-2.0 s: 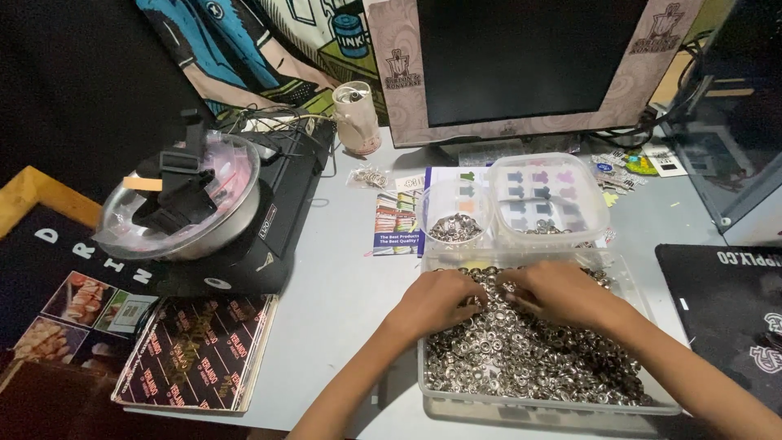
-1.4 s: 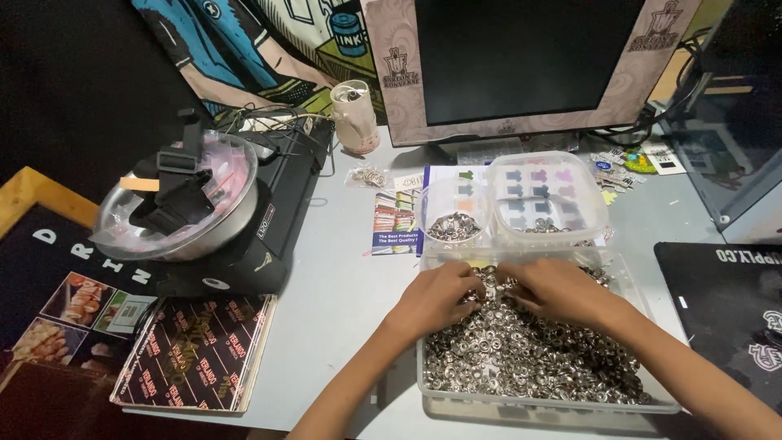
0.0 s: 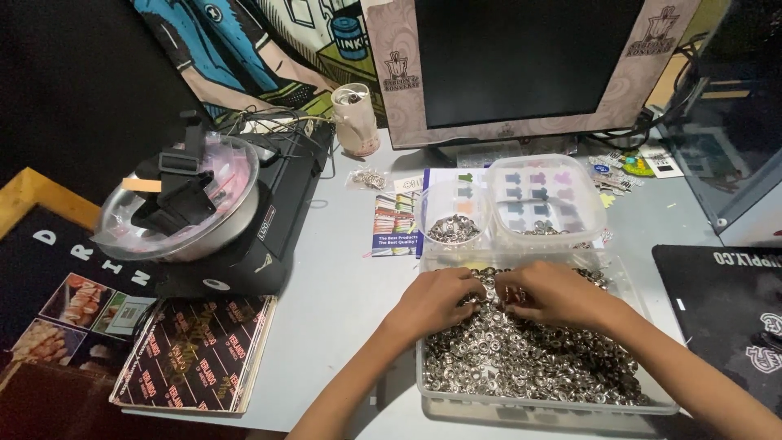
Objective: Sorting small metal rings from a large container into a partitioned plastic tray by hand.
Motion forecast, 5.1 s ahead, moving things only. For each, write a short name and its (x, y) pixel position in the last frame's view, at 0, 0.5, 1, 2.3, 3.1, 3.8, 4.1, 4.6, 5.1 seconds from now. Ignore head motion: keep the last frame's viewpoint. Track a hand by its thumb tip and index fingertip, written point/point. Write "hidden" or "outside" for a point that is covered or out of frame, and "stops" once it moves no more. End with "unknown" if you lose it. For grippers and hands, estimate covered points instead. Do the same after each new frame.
small silver metal ring: (508, 291) (535, 229) (548, 231) hidden hidden hidden hidden hidden hidden
left hand: (471, 309)/(481, 294) (472, 313)/(481, 299) (470, 309)/(483, 302) (517, 359)/(519, 350) (457, 306)/(478, 286) (464, 308)/(476, 293) stops
right hand: (514, 310)/(503, 297) (537, 242)/(530, 231) (552, 243)/(545, 236) (504, 286)/(496, 278) (506, 282)/(498, 276) (517, 298)/(507, 293) (532, 292)/(519, 284) (521, 298)/(509, 289) (522, 290)/(512, 285)

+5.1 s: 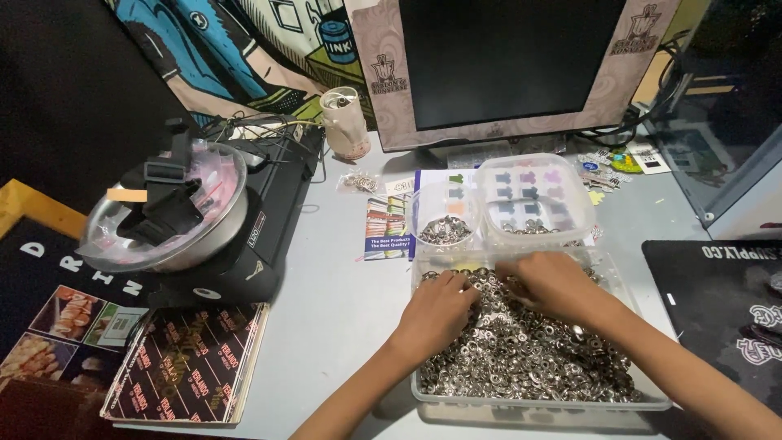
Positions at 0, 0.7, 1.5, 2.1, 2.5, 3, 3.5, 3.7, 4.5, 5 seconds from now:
small silver metal ring: hidden hidden (480, 292) (525, 218) (531, 218) (532, 217) hidden hidden hidden hidden
small silver metal ring: hidden hidden hidden hidden hidden hidden (477, 275) (482, 270) (513, 239) (522, 229)
left hand: (460, 310)/(472, 298) (462, 307)/(473, 298) (474, 300)/(475, 293) (457, 297)/(466, 289) (457, 302)/(465, 292) (463, 300)/(472, 290) (467, 293)/(479, 280) (472, 284)/(482, 264) (472, 308)/(479, 291) (464, 319)/(478, 300)
right hand: (514, 290)/(504, 285) (516, 307)/(498, 302) (488, 293)/(475, 283) (523, 222)/(526, 220) (532, 219)/(539, 221) (534, 224)/(532, 211) (518, 234)/(515, 228) (493, 270)/(485, 263) (516, 246)/(508, 240) (525, 237)/(514, 226)

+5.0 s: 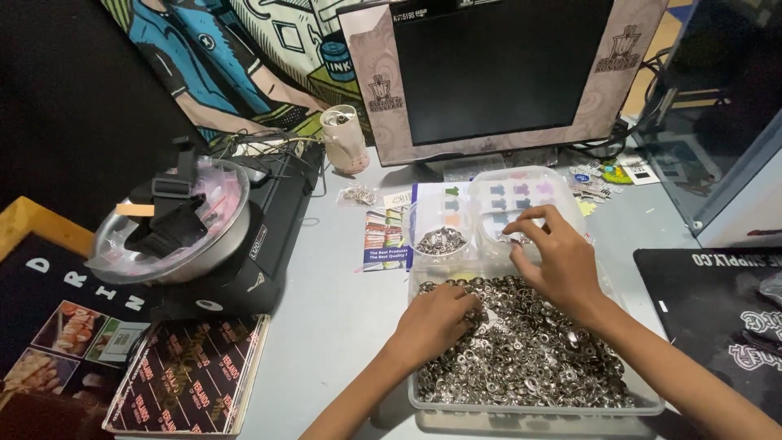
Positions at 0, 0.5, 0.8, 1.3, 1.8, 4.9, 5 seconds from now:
left hand: (460, 327)/(473, 308) (450, 313)/(465, 310) (456, 312)/(468, 315) (458, 311)/(470, 299) (473, 305)/(474, 287) unknown
right hand: (516, 246)/(506, 236) (490, 335)/(476, 312) (505, 338)/(501, 329) (497, 304)/(482, 301) (493, 301)/(475, 280) (505, 322)/(493, 321) (504, 325)/(496, 323)

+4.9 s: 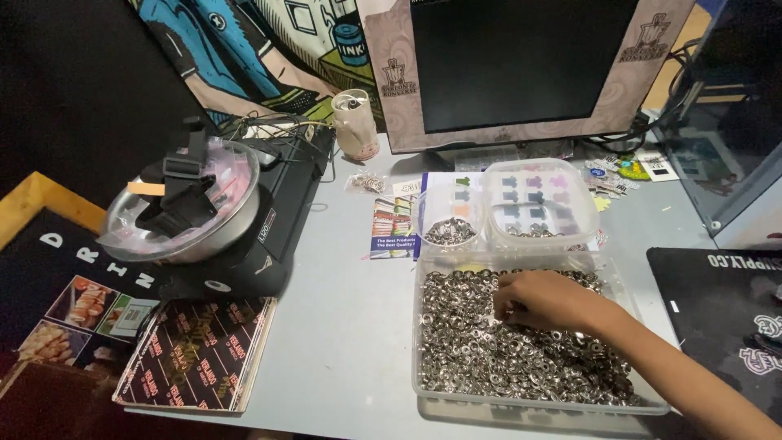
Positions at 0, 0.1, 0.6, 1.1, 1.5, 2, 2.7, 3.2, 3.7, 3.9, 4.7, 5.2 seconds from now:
small silver metal ring: hidden hidden hidden hidden (489, 278) (491, 262) (445, 236) hidden hidden hidden hidden hidden
right hand: (514, 320)/(502, 318) (512, 322)/(504, 320) (517, 333)/(516, 320) (511, 328)/(514, 321) (500, 310)/(492, 303) (504, 273)/(497, 262) (489, 322)/(480, 305) (516, 377)/(487, 368) (570, 304)/(542, 309) (543, 304)/(525, 310) (508, 335)/(512, 339) (516, 335)/(508, 349)

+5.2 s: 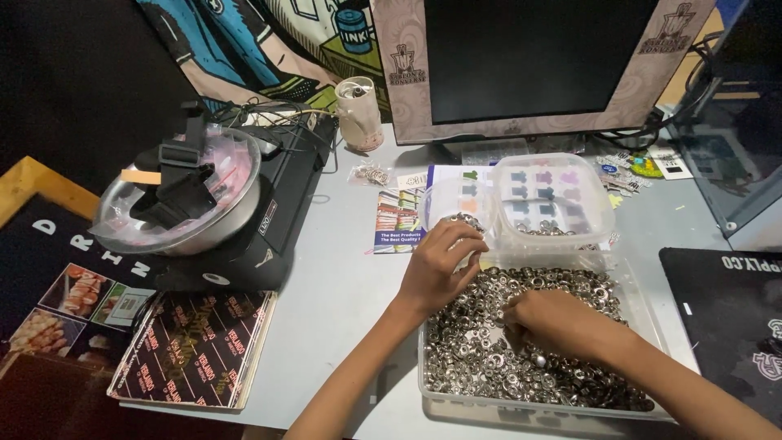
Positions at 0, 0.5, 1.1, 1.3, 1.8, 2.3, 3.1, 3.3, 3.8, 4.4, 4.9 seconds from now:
small silver metal ring: hidden hidden hidden (500, 286) (500, 265) (465, 236) hidden hidden hidden hidden hidden
small silver metal ring: hidden hidden hidden hidden hidden hidden hidden (500, 279) (501, 267) (457, 226) hidden
left hand: (480, 256)/(484, 248) (480, 255)/(484, 249) (482, 256)/(492, 254) (482, 256)/(493, 252) (499, 267)/(501, 260) (467, 238)/(468, 234) (490, 264)/(489, 259) (498, 269)/(497, 262) (501, 270)/(503, 262) (459, 231)/(457, 225) (485, 258)/(492, 246)
right hand: (527, 335)/(519, 350) (516, 335)/(519, 345) (516, 336)/(509, 332) (507, 295)/(501, 287) (508, 269)/(507, 265) (507, 277)/(499, 266) (516, 338)/(512, 334) (506, 296)/(499, 285) (510, 271)/(504, 267) (506, 279)/(497, 272) (503, 332)/(482, 316)

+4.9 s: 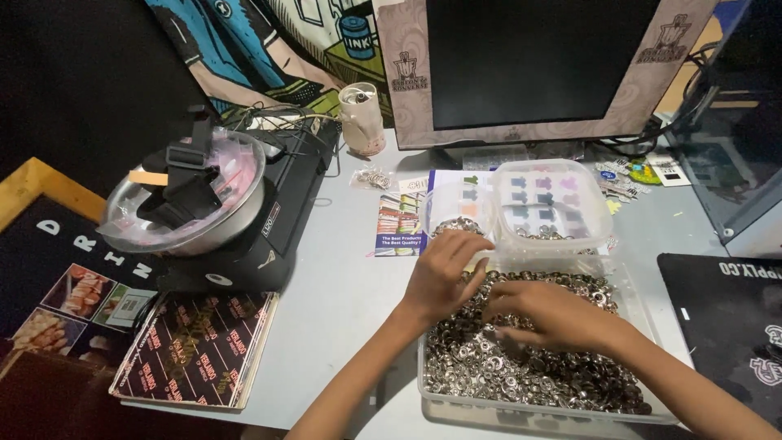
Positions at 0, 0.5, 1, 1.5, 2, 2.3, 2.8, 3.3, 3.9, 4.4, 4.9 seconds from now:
small silver metal ring: hidden hidden hidden hidden hidden hidden hidden (496, 277) (460, 244) hidden hidden
left hand: (484, 261)/(491, 249) (489, 276)/(496, 273) (482, 275)/(493, 265) (469, 285)/(483, 278) (476, 306)/(485, 297) (478, 300)/(489, 292) (482, 299)/(488, 288) (484, 287)/(495, 276) (453, 251)/(465, 234) (475, 269)/(486, 258) (484, 323)/(495, 293)
right hand: (502, 334)/(481, 318) (519, 362)/(508, 361) (501, 350)/(471, 329) (570, 330)/(550, 348) (529, 317)/(499, 300) (544, 317)/(512, 300) (529, 310)/(509, 301) (520, 295)/(503, 277) (526, 297)/(505, 280) (577, 305)/(591, 310) (511, 318)/(499, 308)

